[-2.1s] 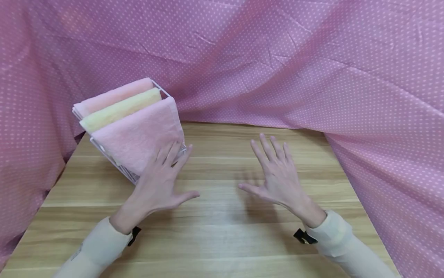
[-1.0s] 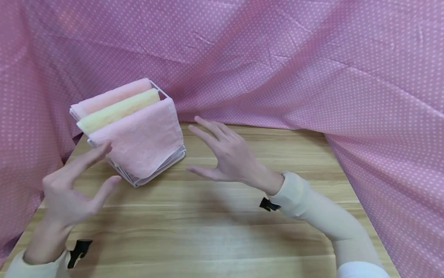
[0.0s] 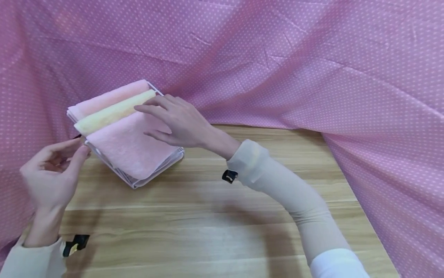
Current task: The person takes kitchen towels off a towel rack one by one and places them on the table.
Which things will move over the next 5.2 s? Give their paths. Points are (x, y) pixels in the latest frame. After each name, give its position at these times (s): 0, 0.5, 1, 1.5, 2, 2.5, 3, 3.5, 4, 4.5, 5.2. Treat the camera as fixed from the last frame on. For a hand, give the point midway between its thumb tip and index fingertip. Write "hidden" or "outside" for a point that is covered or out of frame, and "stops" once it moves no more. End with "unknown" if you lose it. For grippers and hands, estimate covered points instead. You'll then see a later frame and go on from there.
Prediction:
pink towel: (137, 139) (137, 139) (137, 139) (138, 140) (137, 136) (137, 132) (137, 124) (139, 119) (147, 117) (157, 106) (193, 110)
left hand: (80, 143) (84, 139) (86, 140) (86, 140) (87, 140) (87, 141) stops
right hand: (138, 121) (133, 112) (130, 118) (131, 119) (133, 111) (135, 106) (139, 95) (143, 87) (154, 80) (167, 71) (201, 77)

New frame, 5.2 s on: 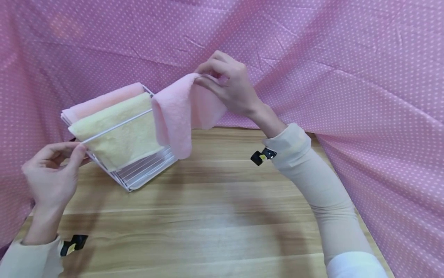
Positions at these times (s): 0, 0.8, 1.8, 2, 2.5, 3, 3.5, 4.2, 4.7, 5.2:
pink towel: (184, 110) (196, 136) (196, 168) (195, 175) (196, 171) (199, 165) (200, 162) stops
right hand: (193, 79) (209, 116) (203, 155) (201, 159) (201, 153) (203, 145) (202, 143) stops

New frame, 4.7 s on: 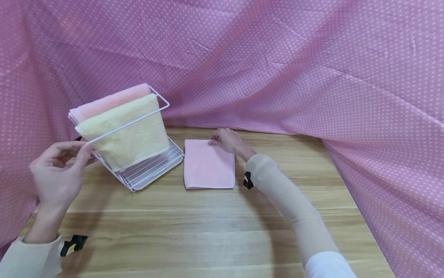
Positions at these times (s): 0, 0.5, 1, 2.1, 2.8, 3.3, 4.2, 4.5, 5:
right hand: (206, 142) (206, 142) (205, 132) (167, 105) (134, 111) (122, 111) (115, 114) stops

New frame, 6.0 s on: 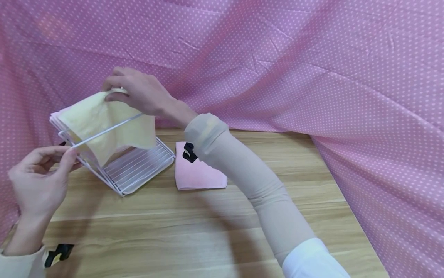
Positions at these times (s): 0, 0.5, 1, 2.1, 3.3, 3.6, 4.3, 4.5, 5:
yellow towel: (110, 124) (108, 118) (106, 110) (109, 86) (179, 85) (191, 96) (222, 134) (229, 142) (239, 157)
right hand: (101, 98) (104, 91) (107, 80) (116, 49) (182, 45) (200, 63) (228, 112) (233, 122) (246, 139)

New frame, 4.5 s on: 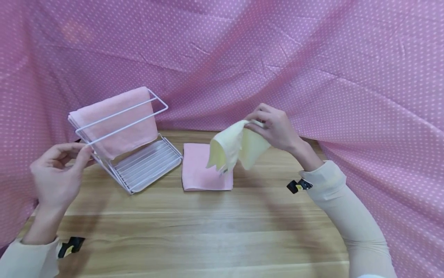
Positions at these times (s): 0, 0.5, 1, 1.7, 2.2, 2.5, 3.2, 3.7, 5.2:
yellow towel: hidden (244, 161) (256, 173) (262, 181) (262, 177) (259, 175) (258, 169) (259, 167) (261, 164)
right hand: (242, 125) (254, 142) (264, 154) (270, 164) (265, 155) (263, 151) (258, 148) (254, 147) (247, 136)

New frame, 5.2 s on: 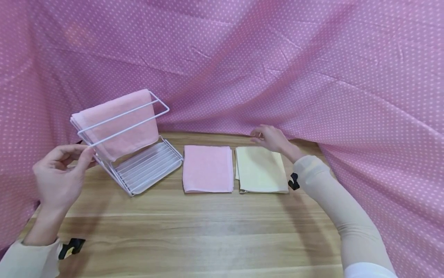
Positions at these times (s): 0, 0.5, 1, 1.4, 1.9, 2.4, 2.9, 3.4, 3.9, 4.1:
right hand: (248, 138) (230, 125) (204, 115) (176, 111) (143, 106) (127, 106) (114, 107) stops

